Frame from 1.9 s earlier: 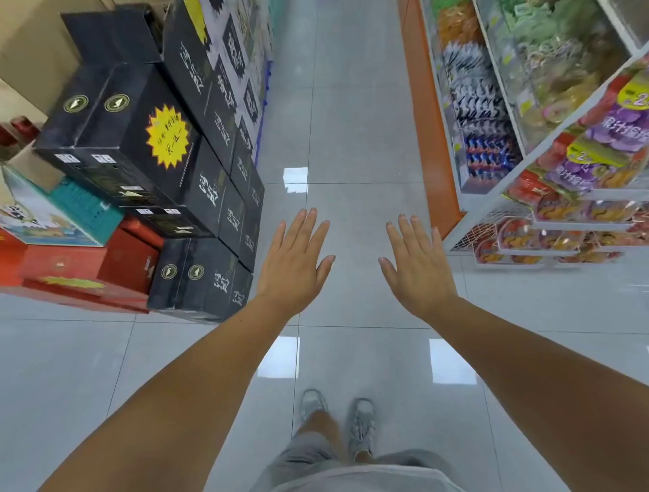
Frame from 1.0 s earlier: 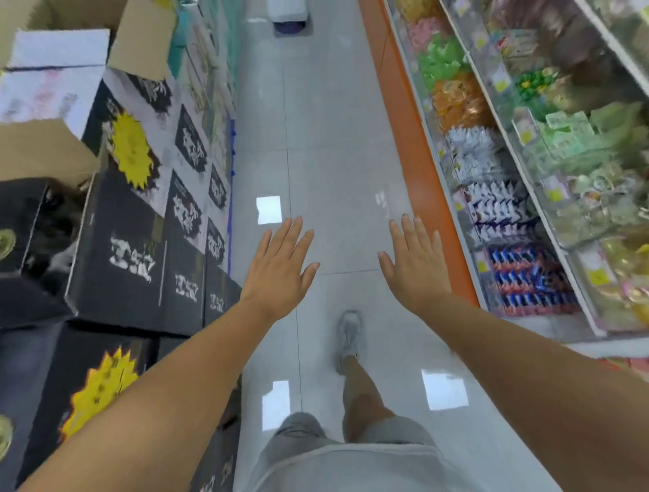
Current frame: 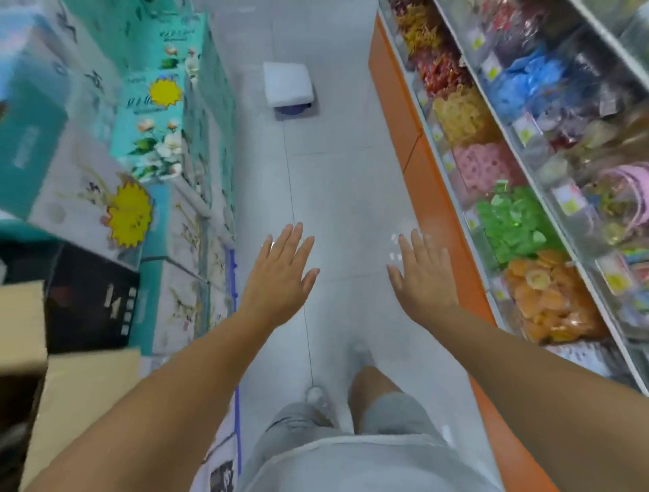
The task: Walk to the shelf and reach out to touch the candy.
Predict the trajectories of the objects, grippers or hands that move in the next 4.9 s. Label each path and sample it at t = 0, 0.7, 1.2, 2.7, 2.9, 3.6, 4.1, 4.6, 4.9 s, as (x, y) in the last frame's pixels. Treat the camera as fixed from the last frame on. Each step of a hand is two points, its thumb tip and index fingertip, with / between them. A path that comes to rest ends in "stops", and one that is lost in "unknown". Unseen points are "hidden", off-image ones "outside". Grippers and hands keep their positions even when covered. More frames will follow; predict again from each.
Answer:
left hand: (315, 266)/(306, 238) (297, 34)/(292, 30) outside outside outside outside outside outside outside
right hand: (393, 263)/(405, 234) (357, 51)/(365, 43) outside outside outside outside outside outside outside

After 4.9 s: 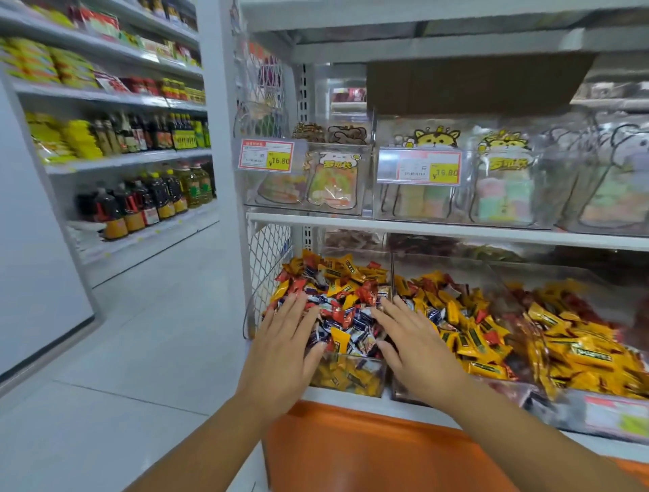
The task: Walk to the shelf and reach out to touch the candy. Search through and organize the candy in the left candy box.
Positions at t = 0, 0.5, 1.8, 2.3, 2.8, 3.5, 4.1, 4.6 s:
red wrapped candy: hidden hidden (344, 319) (359, 289) hidden hidden hidden hidden
red wrapped candy: hidden hidden (354, 297) (413, 272) hidden hidden hidden hidden
bunch of red wrapped candies: hidden hidden hidden hidden hidden (300, 320) (281, 302) (285, 298)
bunch of red wrapped candies: hidden hidden hidden hidden hidden (334, 311) (318, 299) (309, 306)
left hand: (323, 339)/(316, 302) (324, 333)/(314, 290) (349, 316)/(350, 296) (352, 296)/(355, 278) (384, 284)/(387, 262) (302, 330)/(313, 308) (289, 306)/(283, 300) (293, 305)/(293, 276)
right hand: (376, 334)/(370, 298) (364, 338)/(354, 299) (356, 300)/(345, 291) (417, 275)/(411, 266) (442, 290)/(433, 278) (338, 298)/(334, 300) (316, 296)/(303, 283) (300, 313)/(296, 304)

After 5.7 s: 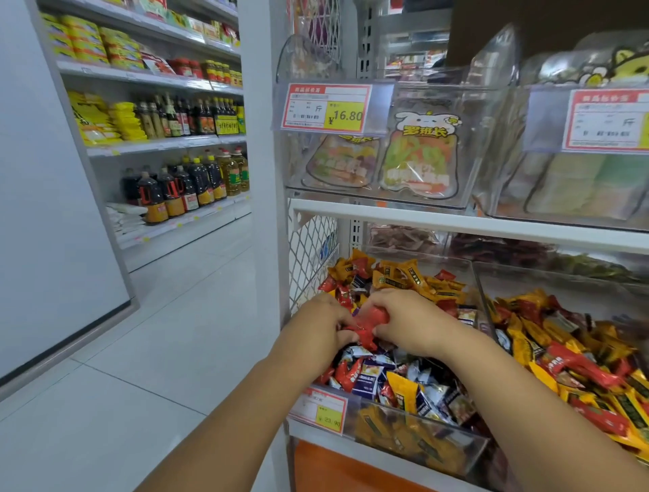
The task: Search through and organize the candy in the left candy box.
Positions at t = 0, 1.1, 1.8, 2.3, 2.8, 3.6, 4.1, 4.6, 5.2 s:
bunch of red wrapped candies: (372, 318) (606, 375) hidden hidden hidden hidden hidden hidden hidden
bunch of red wrapped candies: hidden hidden (339, 332) (351, 359) (319, 340) (328, 359) (330, 356) (309, 329) (315, 325)
bunch of red wrapped candies: hidden hidden hidden (436, 307) (411, 329) (375, 360) (381, 338) (362, 352) (371, 348)
left hand: (360, 332)/(359, 318) (552, 330)/(550, 293) (357, 349)/(359, 332) (361, 376)/(343, 370) (321, 350)/(335, 346) (332, 374)/(345, 354) (337, 372)/(345, 355) (313, 336)/(327, 329) (322, 334)/(335, 326)
right hand: (371, 328)/(356, 311) (604, 354)/(587, 326) (441, 327)/(403, 303) (430, 311)/(409, 288) (373, 359)/(349, 335) (378, 367)/(368, 352) (381, 337)/(359, 327) (346, 366)/(343, 354) (349, 355)/(347, 359)

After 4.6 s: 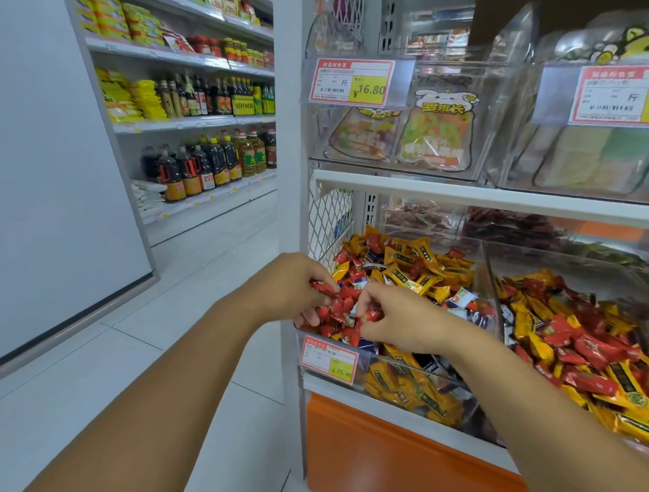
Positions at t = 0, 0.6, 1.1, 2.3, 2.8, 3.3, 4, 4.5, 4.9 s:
bunch of red wrapped candies: (324, 292) (330, 288) (421, 278) hidden hidden hidden hidden hidden hidden
bunch of red wrapped candies: (372, 314) (380, 312) (470, 291) hidden hidden hidden hidden hidden hidden
yellow wrapped candy: (399, 355) (399, 355) (399, 355) (399, 355) (408, 306) (396, 278) (399, 279) hidden hidden
bunch of blue and white candies: hidden hidden hidden hidden hidden hidden (430, 285) (430, 306) (429, 324)
left hand: (328, 298)/(340, 293) (336, 296)/(348, 290) (432, 281)/(441, 272) (365, 337)/(369, 327) (383, 294)/(384, 284) (367, 292)/(364, 289) (391, 310)/(395, 289) (399, 323)/(399, 306) (397, 298)/(387, 297)
right hand: (357, 326)/(355, 316) (360, 318)/(357, 321) (465, 287)/(465, 290) (408, 341)/(395, 330) (412, 271)/(409, 276) (402, 285)/(396, 272) (425, 296)/(415, 275) (452, 364)/(404, 345) (424, 335)/(411, 330)

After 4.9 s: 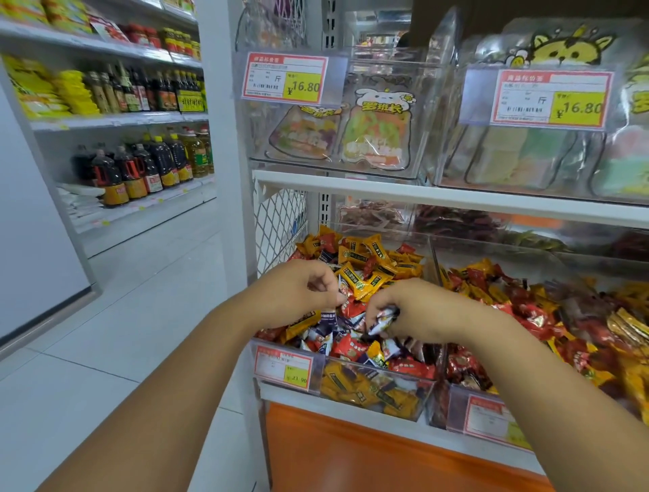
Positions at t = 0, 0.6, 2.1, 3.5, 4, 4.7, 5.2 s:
bunch of blue and white candies: (382, 321) (402, 289) outside hidden hidden hidden hidden
bunch of blue and white candies: hidden hidden hidden hidden (396, 305) (386, 319) (383, 327)
left hand: (349, 298)/(339, 298) (371, 357)/(376, 356) outside (369, 327)/(370, 296) (370, 324)/(370, 301) (350, 291)/(341, 290) (343, 299)/(352, 289)
right hand: (378, 332)/(365, 329) (399, 298)/(379, 296) outside (400, 340)/(367, 325) (386, 317)/(367, 292) (389, 332)/(367, 311) (379, 344)/(365, 329)

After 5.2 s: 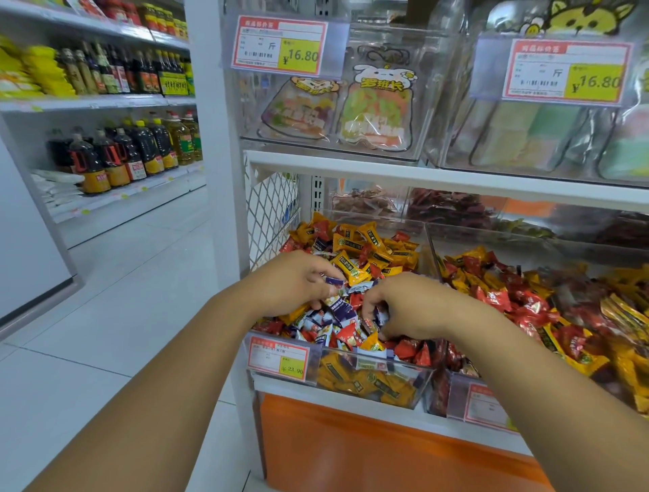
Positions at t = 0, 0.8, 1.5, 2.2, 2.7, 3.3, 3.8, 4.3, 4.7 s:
bunch of blue and white candies: (332, 285) (335, 283) (377, 272) outside hidden hidden hidden hidden hidden
bunch of blue and white candies: (380, 315) (379, 323) (447, 270) outside hidden hidden hidden hidden hidden
blue and white wrapped candy: hidden hidden hidden hidden hidden (393, 296) (399, 301) (390, 319) (383, 303)
left hand: (340, 288)/(349, 278) (342, 281)/(349, 274) (377, 262)/(385, 252) outside (500, 277)/(510, 261) (358, 315)/(363, 299) (372, 324)/(376, 299) (370, 328)/(372, 303) (353, 305)/(349, 295)
right hand: (376, 333)/(362, 318) (376, 337)/(362, 322) (434, 267)/(438, 255) outside (598, 285)/(588, 269) (399, 301)/(373, 284) (404, 302)/(385, 299) (395, 326)/(379, 323) (386, 317)/(366, 299)

